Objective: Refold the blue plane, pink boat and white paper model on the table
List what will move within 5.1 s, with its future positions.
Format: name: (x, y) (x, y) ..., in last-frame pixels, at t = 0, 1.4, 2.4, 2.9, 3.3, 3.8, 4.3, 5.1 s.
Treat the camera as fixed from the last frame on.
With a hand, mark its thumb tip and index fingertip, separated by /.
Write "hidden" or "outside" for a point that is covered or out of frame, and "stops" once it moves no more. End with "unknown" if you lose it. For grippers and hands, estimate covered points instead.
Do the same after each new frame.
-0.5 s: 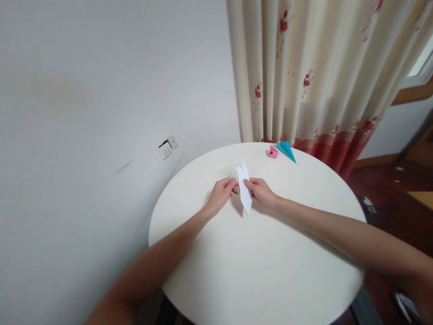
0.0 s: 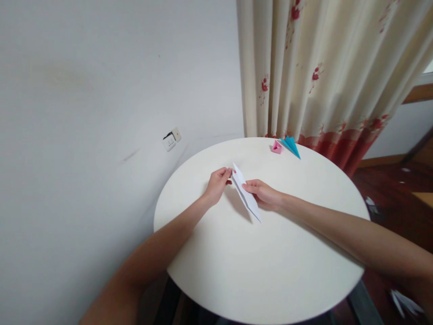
white folded paper model: (246, 193) (243, 182) (243, 182) stops
left hand: (233, 169)/(236, 173) (242, 180)/(241, 176) (241, 177)/(241, 170) (246, 181)/(242, 174) (248, 184)/(242, 176) (242, 177)/(237, 174) (247, 181)/(246, 175) (246, 183)/(245, 177)
right hand: (241, 186)/(246, 193) (241, 180)/(249, 181) (246, 179)/(250, 177) (249, 176)/(248, 172) (248, 178)/(247, 172) (249, 173)/(247, 170) (247, 175)/(250, 177) (247, 185)/(246, 178)

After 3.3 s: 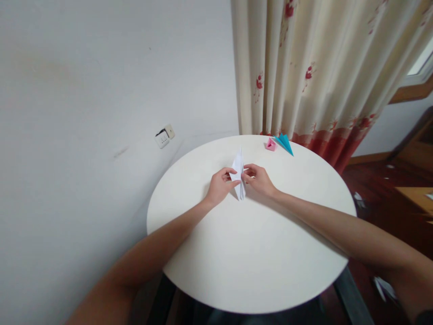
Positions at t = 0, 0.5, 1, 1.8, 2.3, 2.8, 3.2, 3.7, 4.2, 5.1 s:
left hand: (242, 182)/(236, 174) (236, 175)/(232, 172) (241, 179)/(241, 173) (241, 181)/(239, 175) (240, 183)/(238, 177) (238, 178)/(242, 173) (239, 181)/(242, 173) (239, 181)/(242, 173) (239, 180)/(241, 174) (240, 177)/(237, 179)
right hand: (242, 176)/(241, 171) (243, 171)/(242, 168) (241, 173)/(244, 175) (241, 183)/(240, 176) (239, 183)/(237, 177) (240, 178)/(239, 177) (240, 180)/(240, 180) (239, 179)/(239, 180) (239, 179)/(240, 181) (243, 178)/(244, 175)

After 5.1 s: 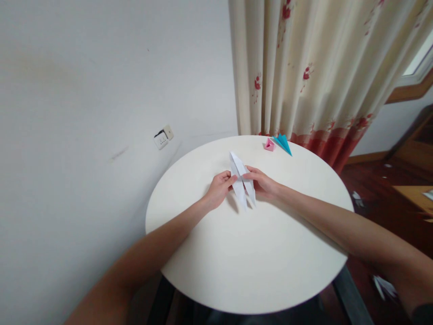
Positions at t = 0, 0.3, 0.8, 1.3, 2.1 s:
left hand: (238, 176)/(236, 179) (236, 175)/(234, 178) (234, 173)/(228, 167) (243, 185)/(231, 171) (236, 181)/(234, 175)

